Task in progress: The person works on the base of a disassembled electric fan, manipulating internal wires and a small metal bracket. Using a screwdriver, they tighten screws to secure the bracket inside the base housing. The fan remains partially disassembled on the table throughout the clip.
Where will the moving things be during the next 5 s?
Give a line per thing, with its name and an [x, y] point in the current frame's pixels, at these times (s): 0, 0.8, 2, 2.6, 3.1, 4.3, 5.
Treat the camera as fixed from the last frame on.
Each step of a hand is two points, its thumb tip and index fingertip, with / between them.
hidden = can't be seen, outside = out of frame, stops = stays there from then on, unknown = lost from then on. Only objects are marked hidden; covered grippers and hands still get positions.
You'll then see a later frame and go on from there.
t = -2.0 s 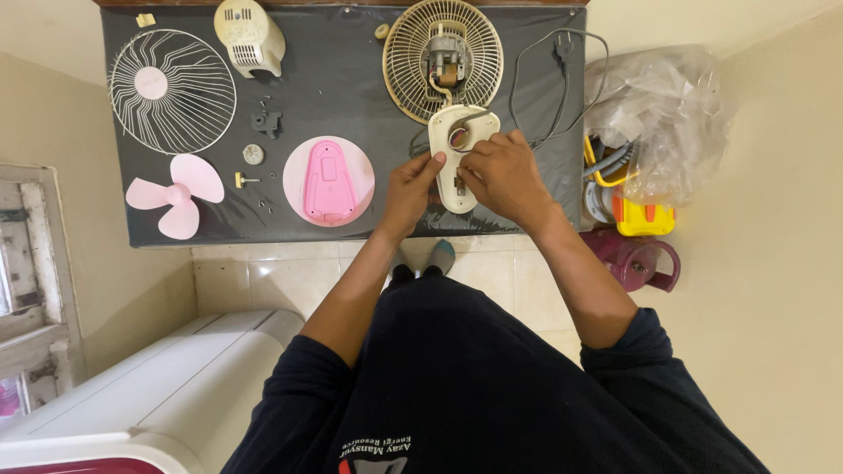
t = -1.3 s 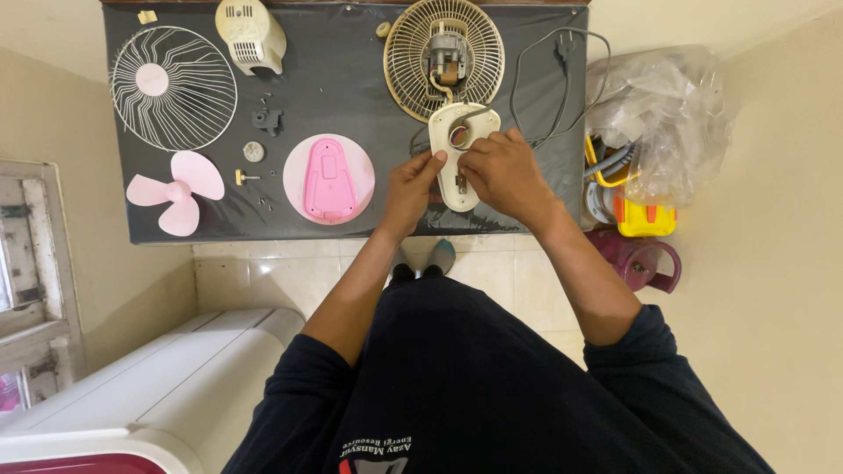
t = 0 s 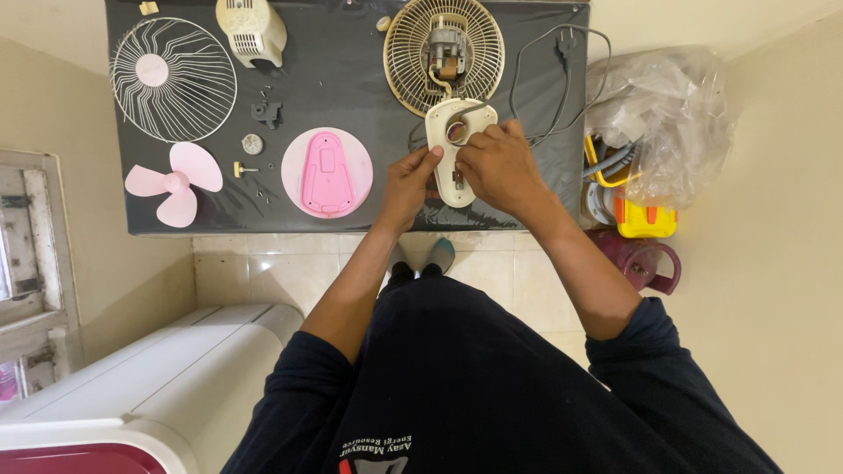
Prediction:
screwdriver: hidden [513, 192] [513, 166] [494, 168] [480, 167] [465, 162] [465, 164]
right hand: [460, 167]/[461, 163] [515, 194]/[512, 182] [519, 177]/[514, 161] [502, 179]/[497, 169] [492, 181]/[492, 175] [481, 168]/[485, 165] [475, 165]/[483, 164]

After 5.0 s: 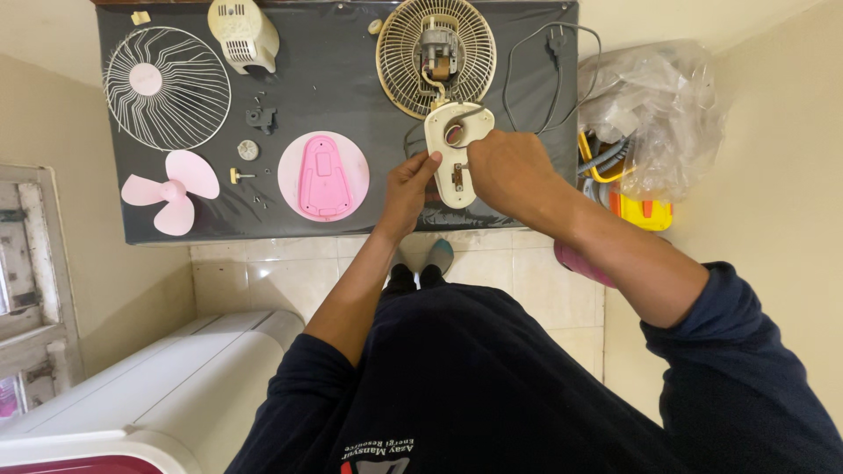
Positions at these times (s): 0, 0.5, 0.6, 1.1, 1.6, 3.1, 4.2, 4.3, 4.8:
right hand: [476, 167]/[484, 166] [485, 180]/[491, 181] [478, 173]/[493, 176] [489, 181]/[488, 178] [487, 176]/[487, 159] [488, 172]/[490, 154] [484, 170]/[483, 165] [475, 174]/[487, 166] [484, 169]/[491, 161]

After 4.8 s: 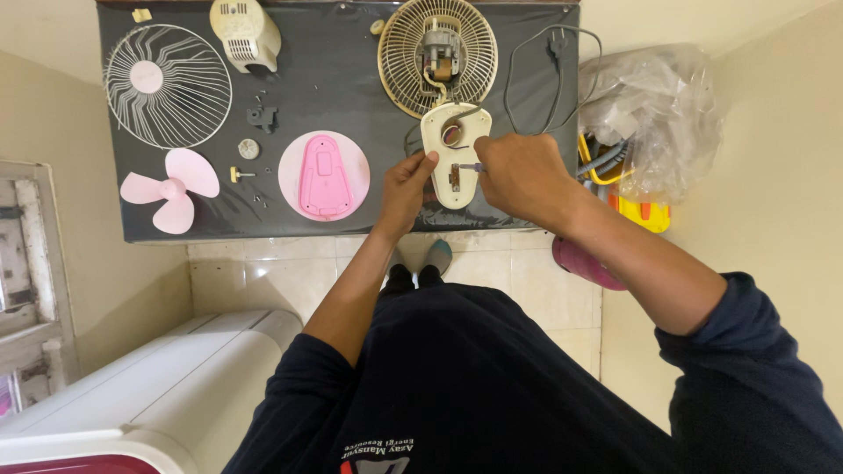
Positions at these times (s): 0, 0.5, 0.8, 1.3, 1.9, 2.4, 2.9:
screwdriver: [478, 167] [503, 166] [557, 166] [519, 200] [507, 198] stops
right hand: [485, 173]/[493, 165] [502, 172]/[508, 163] [561, 179]/[562, 161] [525, 206]/[520, 195] [513, 186]/[517, 172] [483, 170]/[481, 150] [491, 132]/[495, 115]

